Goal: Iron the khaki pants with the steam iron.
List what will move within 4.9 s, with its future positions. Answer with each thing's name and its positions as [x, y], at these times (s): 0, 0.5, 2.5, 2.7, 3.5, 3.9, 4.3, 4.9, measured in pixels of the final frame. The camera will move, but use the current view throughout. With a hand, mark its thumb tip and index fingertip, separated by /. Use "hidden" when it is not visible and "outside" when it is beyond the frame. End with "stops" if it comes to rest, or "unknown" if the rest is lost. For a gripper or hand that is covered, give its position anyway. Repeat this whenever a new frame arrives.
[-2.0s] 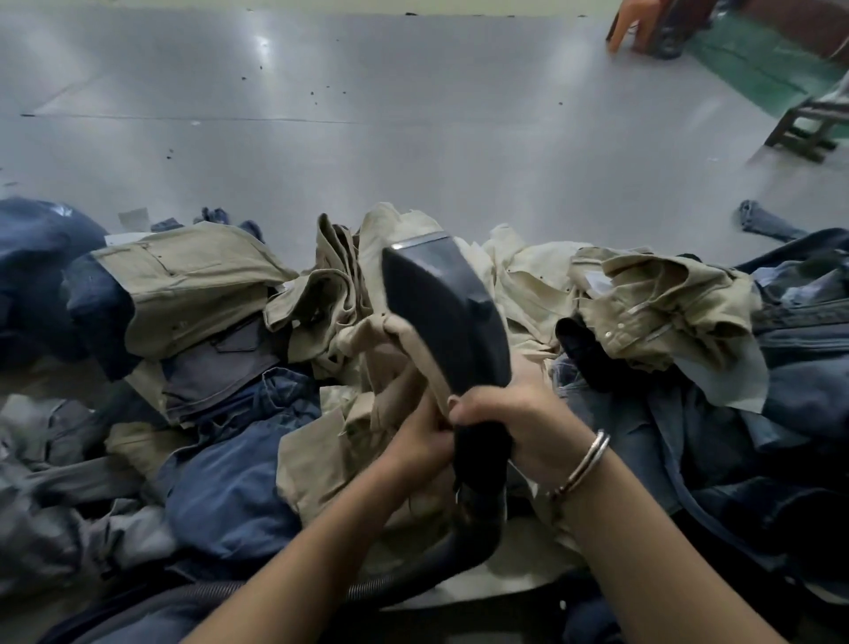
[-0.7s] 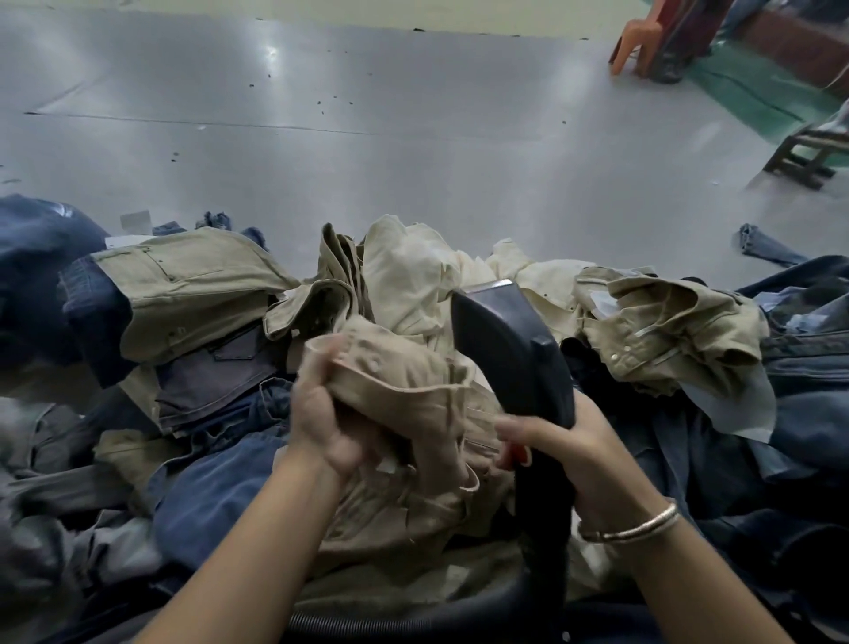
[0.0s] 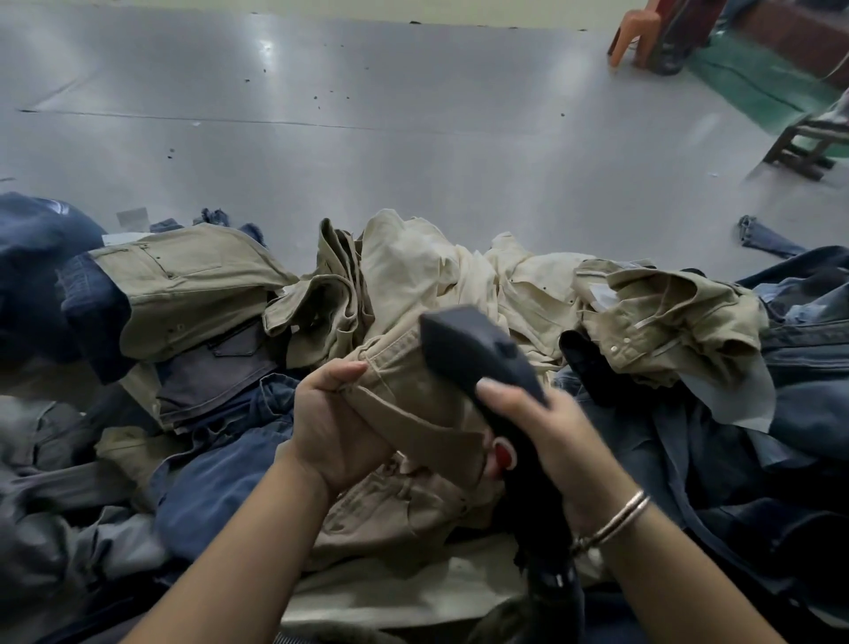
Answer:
black handheld steam iron: [504, 398] [508, 402] [465, 409] [482, 383] [505, 381] [463, 405] [490, 352] [535, 335]
khaki pants: [411, 425] [382, 436] hidden [410, 451] [413, 437] [400, 445] [421, 436] [434, 430]
left hand: [379, 361]/[428, 327] [280, 308]/[390, 319] unknown
right hand: [473, 399]/[477, 417] [477, 396]/[477, 405] [439, 419]/[449, 404] [460, 396]/[464, 380] [484, 390]/[488, 392] [441, 417]/[449, 411] [464, 365]/[468, 353] [512, 322]/[503, 330]

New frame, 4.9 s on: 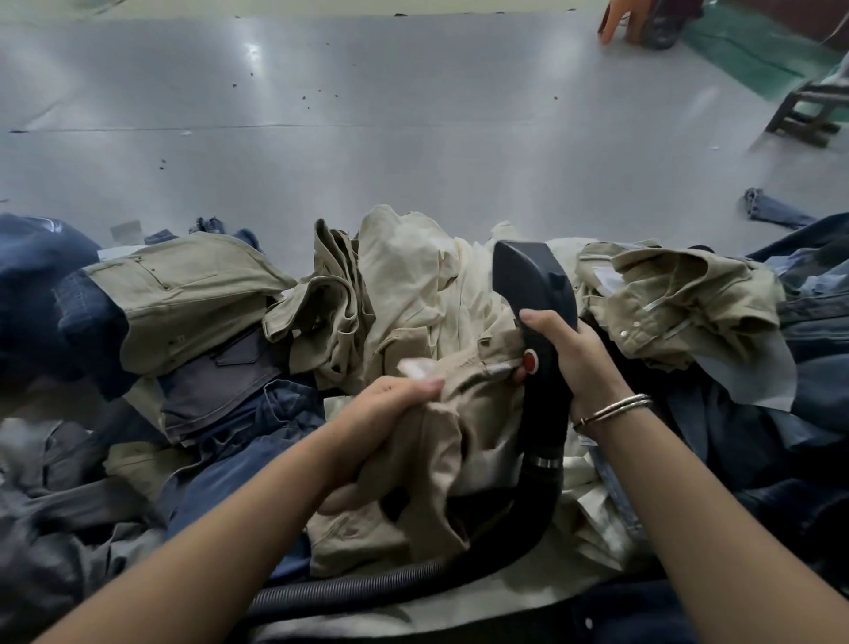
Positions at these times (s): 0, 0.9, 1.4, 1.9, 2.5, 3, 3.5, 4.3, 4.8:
black handheld steam iron: [544, 325] [502, 423] [540, 422] [520, 432] [531, 408] [530, 416] [536, 415] [534, 392] [513, 442]
khaki pants: [444, 432] [434, 468] [443, 446] [434, 476] [451, 439] [442, 447] [442, 452] [436, 440] [430, 468]
left hand: [457, 390]/[456, 417] [426, 440]/[446, 365] [421, 380]/[436, 379] [434, 434]/[459, 383] [444, 432]/[462, 379] [430, 396]/[442, 382] [443, 433]/[467, 395] [413, 382]/[440, 372] [444, 427]/[450, 378]
right hand: [519, 313]/[510, 322] [464, 452]/[474, 450] [512, 439]/[519, 462] [489, 456]/[501, 477] [495, 404]/[509, 435] [501, 436]/[514, 456] [505, 423]/[517, 451] [498, 395]/[512, 418] [483, 469]/[499, 486]

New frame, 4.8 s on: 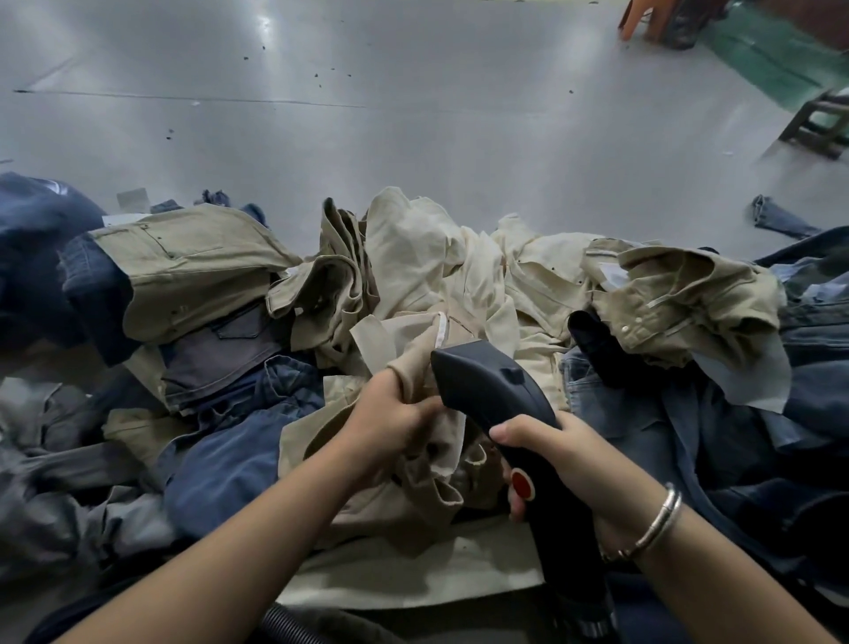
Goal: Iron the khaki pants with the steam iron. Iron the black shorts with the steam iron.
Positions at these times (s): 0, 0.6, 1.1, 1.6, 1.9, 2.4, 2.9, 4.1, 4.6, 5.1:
black handheld steam iron: [512, 418] [523, 376] [498, 406] [468, 398] [546, 310] [655, 236] [420, 368] [477, 265] [541, 395] [543, 379]
khaki pants: [431, 438] [435, 425] [391, 446] [391, 444] [452, 380] [725, 261] [656, 291] stops
black denim shorts: [219, 355] [219, 355] [219, 355] [219, 355] [219, 355] [219, 355] [219, 355] [303, 231] [439, 384] [447, 382]
left hand: [444, 404]/[452, 357] [415, 400]/[435, 373] [357, 452]/[312, 396] [381, 432]/[379, 442] [476, 330]/[490, 326] [604, 277]/[613, 254] [367, 426]/[381, 421] [291, 183]/[283, 179] [385, 444]/[376, 413] [457, 370]/[437, 337]
right hand: [482, 443]/[496, 460] [494, 377]/[500, 405] [469, 413]/[482, 423] [442, 400]/[450, 416] [519, 315]/[518, 332] [638, 218]/[630, 238] [391, 376]/[405, 382] [452, 265]/[464, 288] [510, 393]/[511, 411] [510, 384]/[515, 397]

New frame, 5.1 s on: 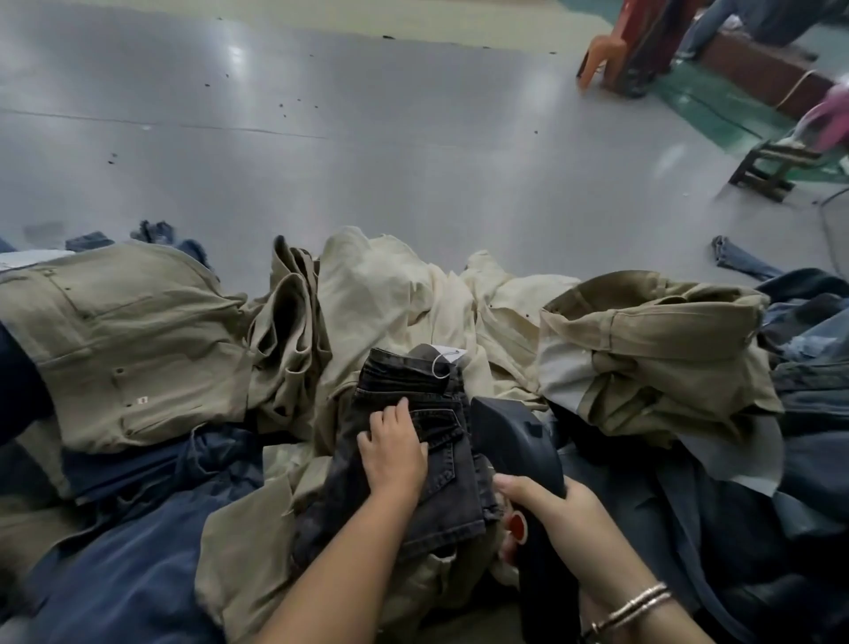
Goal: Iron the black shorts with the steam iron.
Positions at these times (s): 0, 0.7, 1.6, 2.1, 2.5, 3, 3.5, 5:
black handheld steam iron: [528, 475] [554, 484] [511, 489] [548, 447] [512, 483] [486, 495] [522, 502] [446, 474]
black denim shorts: [411, 458] [414, 470] [395, 471] [340, 468] [328, 480] [330, 472] [339, 474] [318, 512]
left hand: [424, 437]/[400, 397] [373, 505]/[404, 457] [400, 465]/[398, 498] [235, 465]/[256, 466] [195, 484]/[201, 476] [337, 403]/[331, 359] [376, 412]/[368, 378] [308, 432]/[303, 429]
right hand: [487, 483]/[494, 497] [511, 479]/[520, 491] [473, 487]/[492, 480] [506, 450]/[521, 438] [475, 484]/[493, 474] [447, 502]/[462, 478] [487, 504]/[504, 490] [403, 513]/[423, 482]

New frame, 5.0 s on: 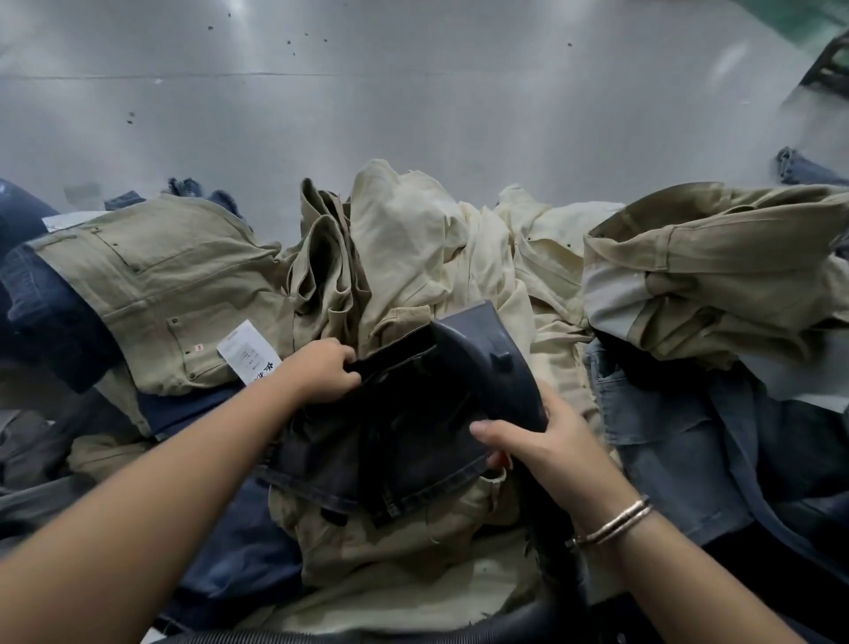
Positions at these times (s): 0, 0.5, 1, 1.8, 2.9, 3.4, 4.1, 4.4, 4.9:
black handheld steam iron: [501, 392] [541, 328] [637, 330] [712, 297] [631, 290] [633, 319] [555, 375] [543, 426] [576, 411]
black denim shorts: [378, 432] [424, 368] [418, 399] [566, 442] [478, 544] [361, 431] [395, 417] [380, 439] [351, 502]
left hand: [357, 368]/[352, 366] [433, 296]/[474, 276] [283, 299]/[344, 289] [516, 402]/[511, 279] [392, 393]/[409, 410] [285, 324]/[381, 327] [263, 328]/[362, 323] [268, 316]/[363, 312] [342, 345]/[382, 327]
right hand: [462, 427]/[479, 400] [510, 408]/[506, 318] [611, 373]/[588, 362] [719, 367]/[641, 343] [591, 335]/[611, 336] [576, 343]/[588, 348] [505, 373]/[520, 406] [515, 475]/[524, 476] [545, 466]/[566, 473]

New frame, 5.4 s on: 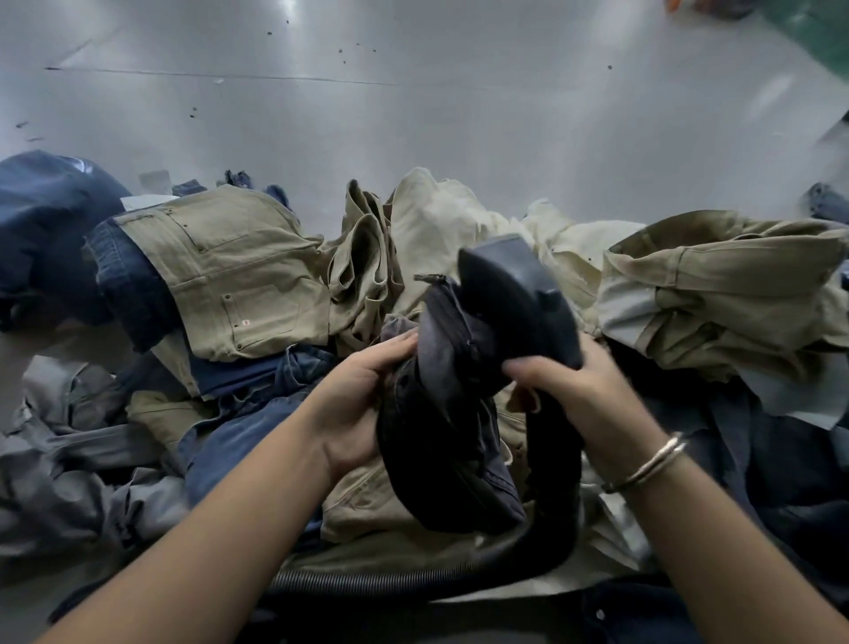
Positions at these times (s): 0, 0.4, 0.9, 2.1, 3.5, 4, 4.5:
black handheld steam iron: [531, 325] [512, 325] [558, 292] [608, 289] [647, 333] [584, 408] [614, 367]
black denim shorts: [444, 412] [443, 397] [443, 396] [462, 412] [478, 398] [427, 363] [453, 402]
left hand: [426, 345]/[462, 341] [414, 338]/[456, 338] [350, 274]/[333, 251] [433, 346]/[455, 350] [417, 295]/[454, 300] [415, 315]/[435, 301] [424, 347]/[453, 336]
right hand: [487, 376]/[504, 346] [482, 367]/[492, 342] [519, 327]/[525, 321] [562, 325]/[574, 314] [590, 399]/[597, 368] [566, 449]/[551, 454] [583, 352]/[575, 381]

